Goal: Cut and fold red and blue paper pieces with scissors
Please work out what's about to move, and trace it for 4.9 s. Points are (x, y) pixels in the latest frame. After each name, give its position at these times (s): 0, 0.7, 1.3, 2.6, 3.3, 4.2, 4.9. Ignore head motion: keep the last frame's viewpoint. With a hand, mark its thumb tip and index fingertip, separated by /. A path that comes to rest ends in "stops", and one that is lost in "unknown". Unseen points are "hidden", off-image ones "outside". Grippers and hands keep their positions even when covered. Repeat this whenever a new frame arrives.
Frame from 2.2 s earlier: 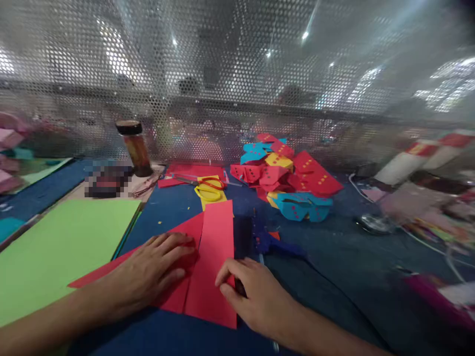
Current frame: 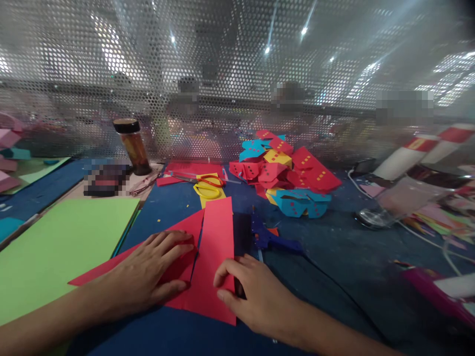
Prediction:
folded red paper triangle: (160, 263) (159, 263) (159, 265) (157, 271) (157, 271) (154, 271) (145, 275)
wide red paper strip: (215, 259) (215, 260) (224, 237) (194, 167) stops
left hand: (184, 283)/(196, 251) (184, 283)/(196, 250) (184, 277)/(197, 250) (180, 154)/(179, 150) (186, 219)/(188, 205) (162, 232)/(169, 214) (164, 232)/(165, 225)
right hand: (224, 291)/(217, 286) (226, 289)/(217, 287) (230, 277)/(220, 280) (226, 284)/(213, 276) (225, 278)/(214, 272) (228, 270)/(217, 269) (235, 260)/(226, 262)

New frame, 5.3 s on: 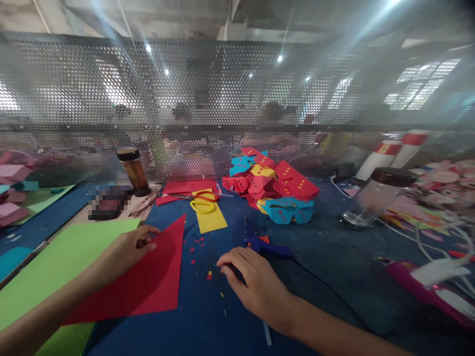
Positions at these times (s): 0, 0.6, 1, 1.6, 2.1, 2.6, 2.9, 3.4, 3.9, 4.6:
folded red paper triangle: (142, 280) (137, 271) (137, 270) (145, 269) (152, 267) stops
scissors with red and yellow handles: (197, 199) (197, 199) (197, 199) (197, 199) (197, 199) (197, 199) (197, 199) (200, 195) (202, 192) (248, 224)
right hand: (228, 267)/(220, 269) (229, 264)/(221, 267) (228, 265)/(221, 267) (228, 266)/(220, 268) (230, 267)/(222, 268) (227, 249)/(220, 250) (209, 207)/(208, 203) unknown

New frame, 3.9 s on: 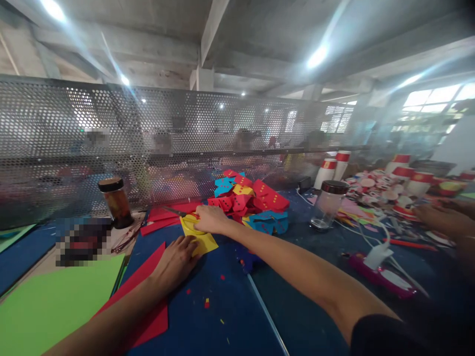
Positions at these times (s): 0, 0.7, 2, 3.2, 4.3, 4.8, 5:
scissors with red and yellow handles: (190, 216) (236, 241) stops
yellow paper strip: (200, 237) (201, 234) (200, 233) hidden (194, 211) stops
left hand: (200, 253)/(200, 248) (192, 243)/(191, 234) (195, 225)/(192, 218) unknown
right hand: (195, 221)/(196, 214) (235, 252)/(237, 247) (240, 256)/(239, 246) stops

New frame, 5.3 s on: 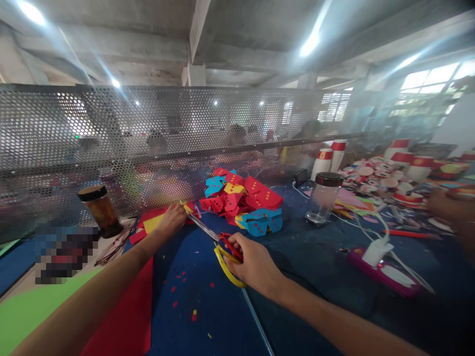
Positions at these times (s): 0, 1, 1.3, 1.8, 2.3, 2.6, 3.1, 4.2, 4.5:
scissors with red and yellow handles: (222, 244) (235, 233) (237, 231) (244, 235) (238, 238) (224, 256) (220, 261) (224, 266) (228, 272)
blue paper rectangle: hidden (180, 216) (191, 271) (195, 272) (133, 297) (171, 322) (175, 328) (153, 324) (149, 324)
right hand: (228, 259)/(228, 248) (224, 244)/(229, 243) (229, 240)/(227, 251) (231, 242)/(230, 258) (225, 246)/(223, 267) (214, 269)/(215, 283) (210, 284)/(214, 280) (219, 286)/(217, 277) (223, 285)/(232, 283)

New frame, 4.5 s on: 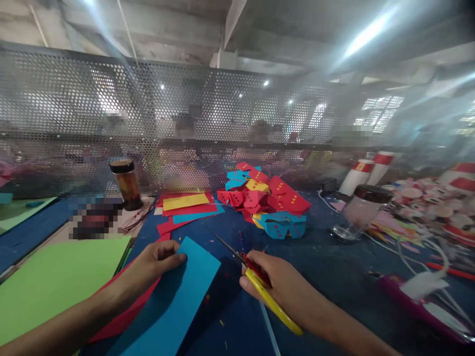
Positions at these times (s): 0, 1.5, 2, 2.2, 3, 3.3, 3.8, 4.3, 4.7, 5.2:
scissors with red and yellow handles: (249, 269) (247, 273) (246, 275) stops
blue paper rectangle: (171, 300) (169, 290) (167, 291) (167, 292) stops
left hand: (192, 254)/(183, 263) (185, 244)/(177, 255) (184, 243)/(174, 255) (185, 244)/(174, 257) (185, 246)/(173, 260) stops
right hand: (243, 280)/(252, 280) (247, 287)/(259, 286) (247, 288)/(258, 289) (248, 292)/(257, 290) stops

